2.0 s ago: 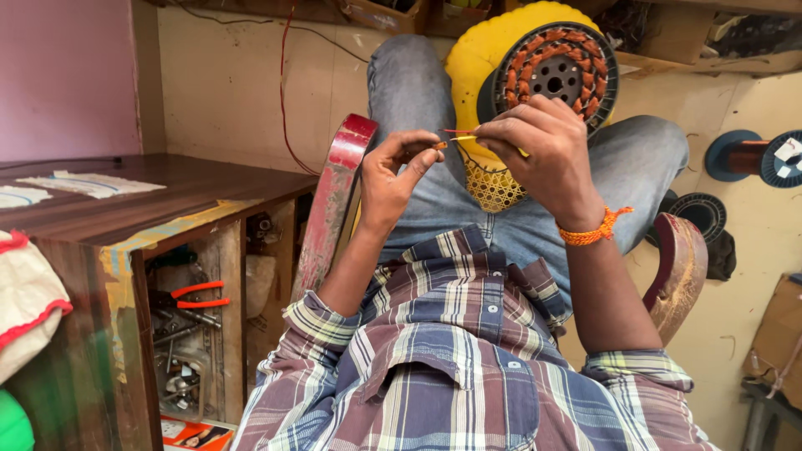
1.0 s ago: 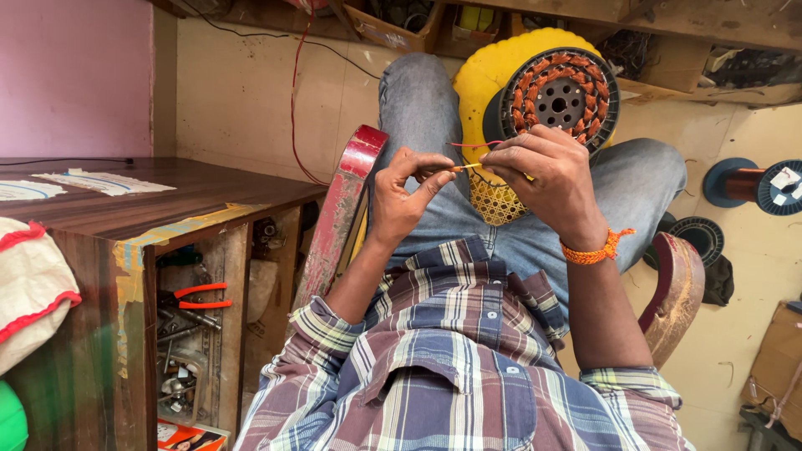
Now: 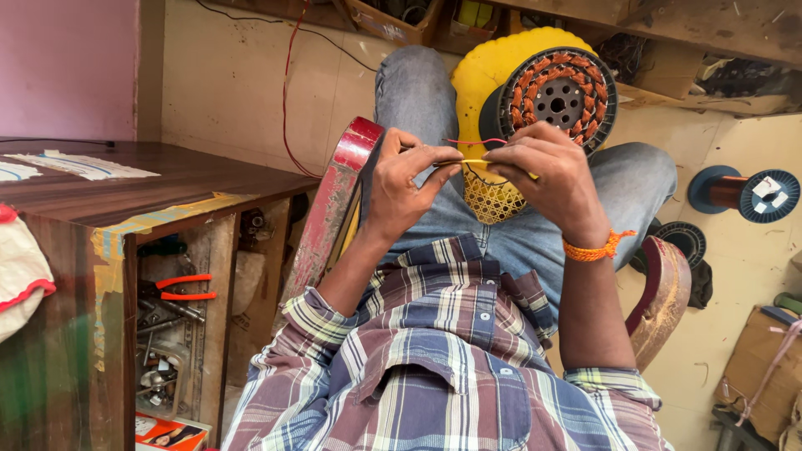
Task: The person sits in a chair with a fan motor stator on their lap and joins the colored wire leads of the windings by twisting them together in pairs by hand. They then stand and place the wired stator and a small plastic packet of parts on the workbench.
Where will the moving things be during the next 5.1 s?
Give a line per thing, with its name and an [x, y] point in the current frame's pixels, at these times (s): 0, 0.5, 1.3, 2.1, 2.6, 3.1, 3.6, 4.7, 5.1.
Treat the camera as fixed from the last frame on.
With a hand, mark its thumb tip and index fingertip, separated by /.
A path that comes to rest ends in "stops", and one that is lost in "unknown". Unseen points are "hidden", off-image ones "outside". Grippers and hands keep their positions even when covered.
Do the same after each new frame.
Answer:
colored stator wire leads: [474, 155] [477, 148] [488, 145] [488, 134] [501, 132] [513, 133] [511, 138] [525, 138] [528, 139]
brown insulation sleeve: [450, 162] [449, 154] [468, 144] hidden hidden hidden hidden hidden hidden
left hand: [457, 170]/[456, 154] [457, 164]/[456, 147] [462, 151]/[465, 141] [432, 117]/[435, 116] [416, 114]/[409, 96] [494, 123]/[494, 103] [495, 118]/[491, 119] [516, 145]/[520, 127] [521, 141]/[521, 128]
right hand: [493, 171]/[492, 154] [495, 151]/[499, 141] [491, 159]/[507, 140] [525, 143]/[535, 128] [540, 152]/[552, 135] [544, 152]/[554, 139] [547, 149]/[555, 138] [537, 142]/[545, 138] [535, 147]/[544, 140]

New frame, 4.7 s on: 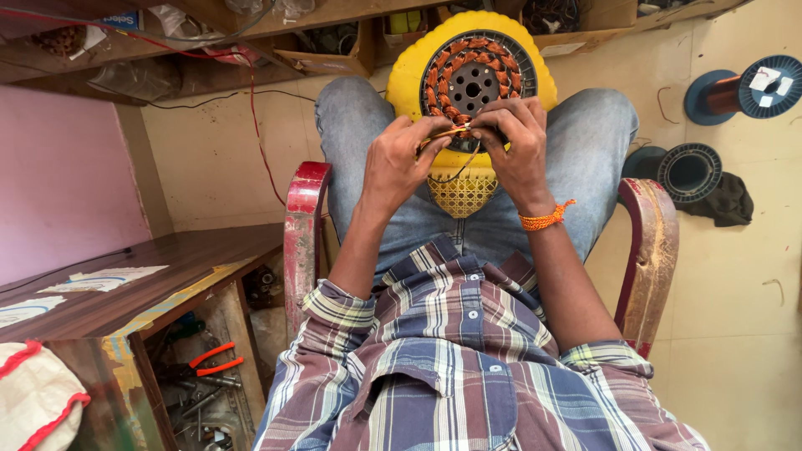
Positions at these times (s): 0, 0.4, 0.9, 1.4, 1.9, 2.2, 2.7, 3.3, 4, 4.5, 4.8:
colored stator wire leads: [456, 130] [460, 130] [465, 130] [465, 131] [461, 133] [462, 131] [465, 129] [471, 127] [480, 121] [476, 121] [471, 119]
left hand: [449, 140]/[446, 123] [453, 134]/[449, 122] [462, 139]/[459, 126] [461, 141]/[460, 124] [438, 144]/[434, 137] [445, 145]/[440, 138] [452, 140]/[447, 126] [459, 138]/[458, 124] [465, 129]/[466, 114] [465, 131]/[465, 96] [472, 127]/[471, 83]
right hand: [472, 129]/[477, 123] [471, 134]/[475, 125] [470, 136]/[476, 126] [472, 136]/[475, 127] [481, 129]/[483, 114] [486, 128]/[485, 117] [490, 128]/[487, 120] [488, 128]/[487, 121] [504, 118]/[505, 110] [493, 125]/[501, 111] [487, 117]/[494, 109]

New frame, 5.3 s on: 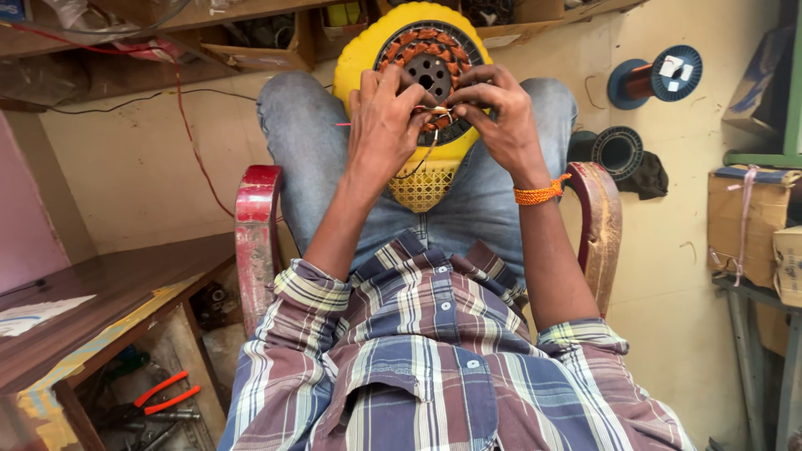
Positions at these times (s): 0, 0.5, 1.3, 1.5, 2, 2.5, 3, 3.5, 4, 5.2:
colored stator wire leads: [434, 113] [440, 115] [437, 123] [436, 119] [439, 111] [436, 116] [430, 117] [433, 122] [432, 131] [432, 131]
left hand: [427, 116]/[428, 103] [422, 120]/[429, 109] [421, 111]/[431, 100] [418, 111]/[429, 102] [428, 120]/[426, 105] [427, 120]/[428, 113] [427, 121]/[426, 103] [421, 122]/[424, 112] [421, 120]/[423, 109] [415, 115]/[416, 118]
right hand: [459, 112]/[455, 97] [443, 115]/[446, 94] [442, 125]/[445, 112] [438, 123]/[445, 114] [437, 119]/[445, 97] [444, 117]/[441, 103] [437, 119]/[438, 102] [441, 122]/[439, 107] [440, 124]/[438, 110] [440, 127]/[442, 113]

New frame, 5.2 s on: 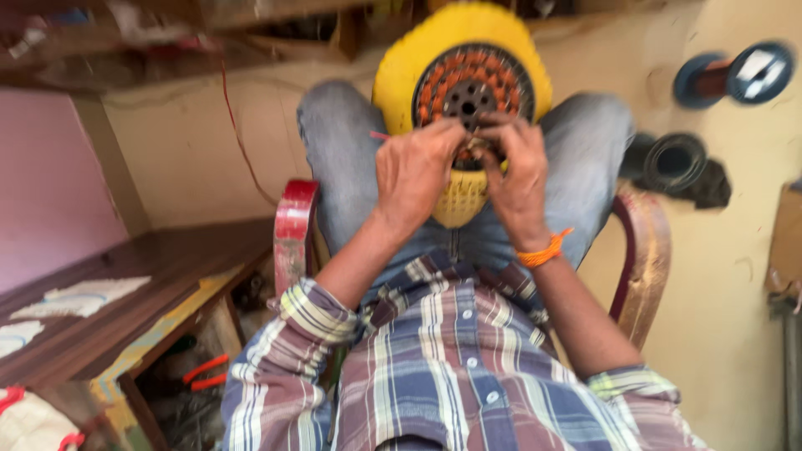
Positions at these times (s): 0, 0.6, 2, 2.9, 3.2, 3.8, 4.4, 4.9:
colored stator wire leads: [471, 144] [474, 128] [462, 134] [474, 142] [432, 137] stops
brown insulation sleeve: hidden hidden hidden [465, 131] [571, 135] [645, 194] [665, 153] [600, 197]
steel scissors: hidden hidden hidden hidden [628, 236] [599, 215] [674, 252] [729, 248]
left hand: [453, 141]/[455, 144] [458, 138]/[459, 135] [458, 146]/[471, 127] [459, 150]/[451, 109] [558, 149]/[559, 131] [629, 202]/[629, 190] [660, 166]/[656, 162] [591, 196]/[596, 175]
right hand: [479, 152]/[483, 139] outside outside unknown

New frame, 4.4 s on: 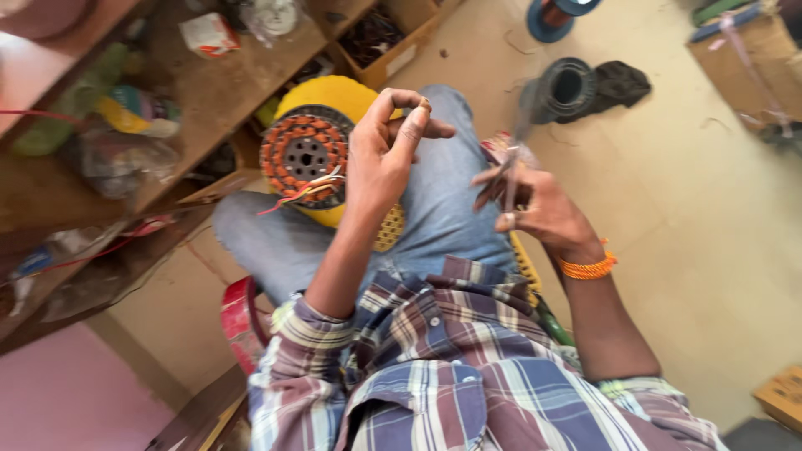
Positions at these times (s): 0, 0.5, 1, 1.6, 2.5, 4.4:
brown insulation sleeve: [422, 103] [432, 158] [433, 169] [395, 171] [384, 191] [332, 227]
steel scissors: [515, 163] [543, 135] [554, 163] [428, 215] [410, 204] hidden
left hand: [425, 114]/[425, 112] [423, 161]/[419, 145] [432, 179]/[424, 162] [390, 175]/[398, 172] [381, 202]/[376, 198] [309, 217]/[315, 209]
right hand: [496, 225]/[483, 191] [452, 159]/[466, 139] [462, 171]/[482, 146] [438, 281]/[411, 223] [428, 269]/[411, 238] [308, 136]/[297, 133]

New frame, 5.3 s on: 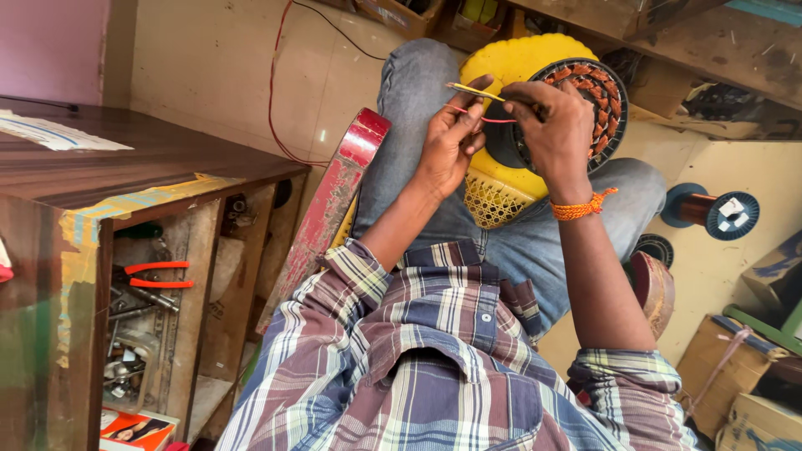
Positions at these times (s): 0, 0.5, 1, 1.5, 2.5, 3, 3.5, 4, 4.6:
colored stator wire leads: [489, 105] [475, 113] [478, 109] [464, 113] [467, 121] [556, 75] [589, 84] [511, 131] [497, 139]
left hand: [486, 97]/[495, 64] [460, 93]/[470, 74] [459, 94]/[472, 86] [449, 108]/[459, 90] [425, 105]/[446, 98] [460, 214]/[447, 159] [462, 198]/[453, 158] [467, 156]/[467, 137] [464, 146]/[463, 112]
right hand: [508, 105]/[509, 90] [504, 114]/[504, 106] [497, 122]/[499, 105] [473, 121]/[482, 114] [481, 124]/[484, 116] [568, 84]/[576, 72] [592, 89]/[604, 78] [524, 136]/[527, 124] [508, 144]/[517, 136]

